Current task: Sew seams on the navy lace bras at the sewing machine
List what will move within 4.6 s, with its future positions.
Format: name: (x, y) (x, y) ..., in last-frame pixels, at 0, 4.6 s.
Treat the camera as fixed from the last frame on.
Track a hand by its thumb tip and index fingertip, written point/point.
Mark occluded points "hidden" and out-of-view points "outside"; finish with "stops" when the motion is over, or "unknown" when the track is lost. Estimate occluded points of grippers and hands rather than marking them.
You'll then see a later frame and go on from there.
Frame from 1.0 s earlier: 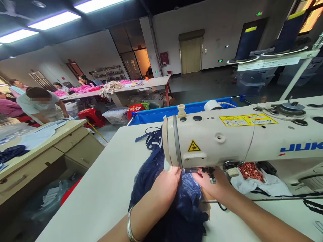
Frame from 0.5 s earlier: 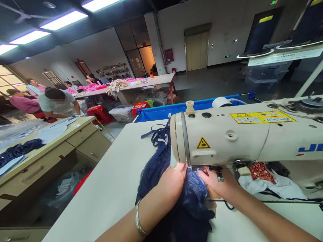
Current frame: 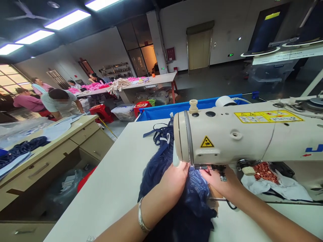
navy lace bra: (194, 195) (179, 196)
right hand: (206, 168)/(202, 167) (199, 170)/(210, 182)

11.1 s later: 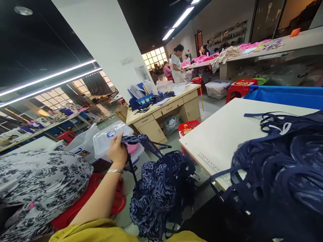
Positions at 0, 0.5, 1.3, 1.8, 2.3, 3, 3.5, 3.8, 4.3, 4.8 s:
navy lace bra: (135, 143) (146, 121) outside (315, 177) (318, 189) outside outside outside outside outside
left hand: (121, 143)/(121, 132) (139, 115)/(143, 114) (302, 140)/(278, 125) (301, 98)/(302, 105) (300, 136)/(299, 120) unknown

